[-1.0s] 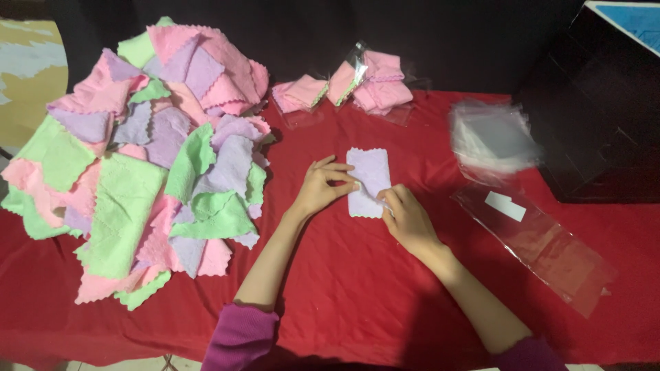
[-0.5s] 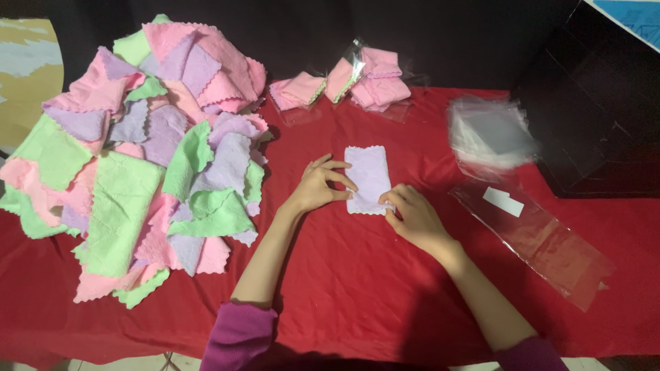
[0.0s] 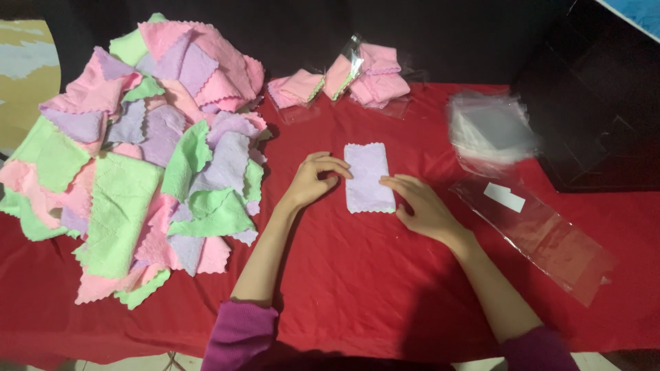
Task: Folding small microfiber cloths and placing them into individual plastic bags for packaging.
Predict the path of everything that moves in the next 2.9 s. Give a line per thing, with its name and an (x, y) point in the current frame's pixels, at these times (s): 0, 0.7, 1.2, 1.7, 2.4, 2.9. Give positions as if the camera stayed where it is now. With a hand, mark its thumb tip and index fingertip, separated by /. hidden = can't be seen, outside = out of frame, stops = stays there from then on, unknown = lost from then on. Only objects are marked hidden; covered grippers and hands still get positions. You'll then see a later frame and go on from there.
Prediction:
folded lavender cloth with green inner layer: (368, 178) (370, 160) stops
small clear plastic bag: hidden hidden hidden (495, 126) (483, 127) (390, 160)
left hand: (338, 180)/(350, 176) (357, 181)/(353, 172) (355, 153)/(341, 166) (344, 145)/(341, 162) (341, 143)/(338, 157) (351, 132)/(381, 156)
right hand: (399, 205)/(380, 183) (394, 165)/(393, 167) (386, 157)/(393, 153) (507, 145)/(508, 134) (482, 145)/(482, 142) (423, 165)/(415, 164)

